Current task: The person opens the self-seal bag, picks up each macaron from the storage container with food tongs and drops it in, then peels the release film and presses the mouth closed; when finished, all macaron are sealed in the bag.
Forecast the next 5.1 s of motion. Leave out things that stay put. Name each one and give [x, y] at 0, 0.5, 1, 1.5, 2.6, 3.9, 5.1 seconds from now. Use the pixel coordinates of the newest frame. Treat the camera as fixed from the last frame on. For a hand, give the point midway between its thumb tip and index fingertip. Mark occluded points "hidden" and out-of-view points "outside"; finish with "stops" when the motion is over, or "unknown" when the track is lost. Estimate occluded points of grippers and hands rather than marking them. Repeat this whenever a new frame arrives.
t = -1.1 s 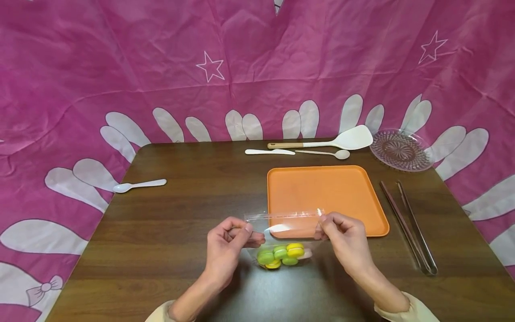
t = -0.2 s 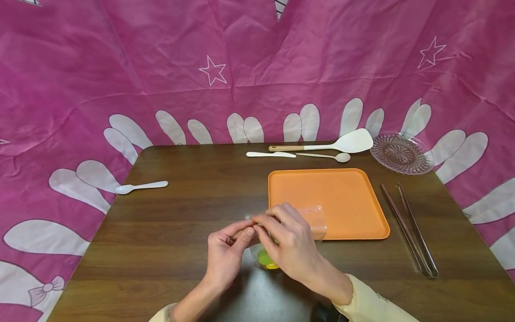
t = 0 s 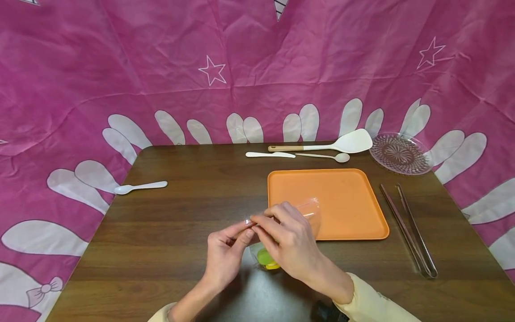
clear self-seal bag of macarons: [270, 254] [271, 258] [271, 253] [274, 249] [285, 249] [272, 259] [283, 256]
left hand: [253, 228] [260, 234] [252, 227] [245, 225] [258, 236] [258, 236] [269, 240]
right hand: [249, 223] [252, 228] [306, 221] [305, 234] [320, 228] [252, 231] [289, 218]

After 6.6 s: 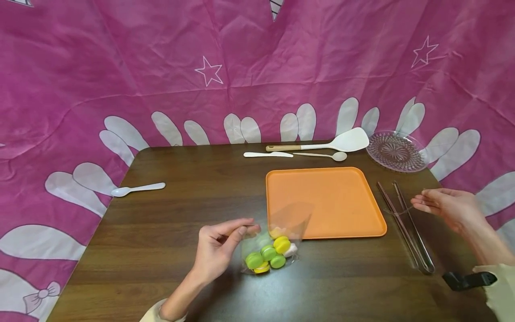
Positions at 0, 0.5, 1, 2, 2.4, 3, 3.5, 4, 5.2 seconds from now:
thin clear release film strip: [400, 212] [411, 213] [421, 230] stops

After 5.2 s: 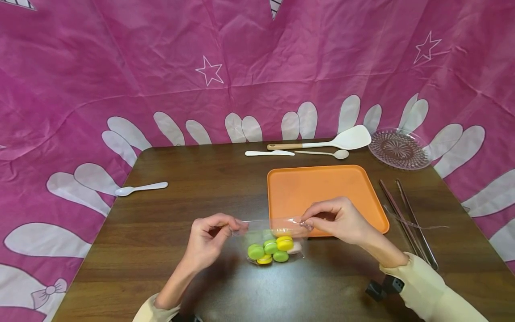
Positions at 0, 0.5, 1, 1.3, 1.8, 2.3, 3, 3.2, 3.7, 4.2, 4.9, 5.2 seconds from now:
clear self-seal bag of macarons: [273, 243] [273, 244] [273, 244] [273, 243] [275, 245] [276, 248] [279, 251] [277, 254] stops
left hand: [232, 229] [232, 230] [235, 233] [239, 231] [243, 230] [254, 237] [265, 241] [268, 244] [259, 248] [270, 247] [256, 248] [249, 244]
right hand: [303, 223] [303, 225] [303, 227] [303, 224] [299, 226] [301, 231] [290, 241] [281, 242] [305, 242] [288, 247] [298, 243] [303, 241]

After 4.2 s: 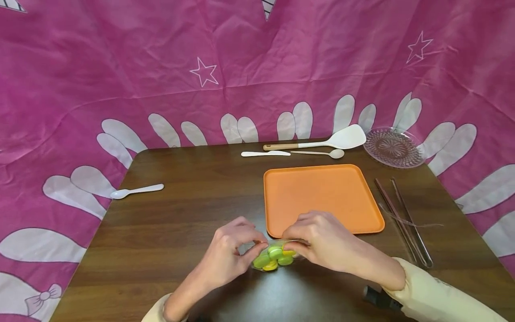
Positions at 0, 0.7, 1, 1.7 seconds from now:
clear self-seal bag of macarons: [274, 254] [276, 254] [276, 254] [242, 194]
left hand: [265, 247] [251, 248] [244, 244] [209, 183]
right hand: [282, 246] [293, 242] [297, 240] [266, 179]

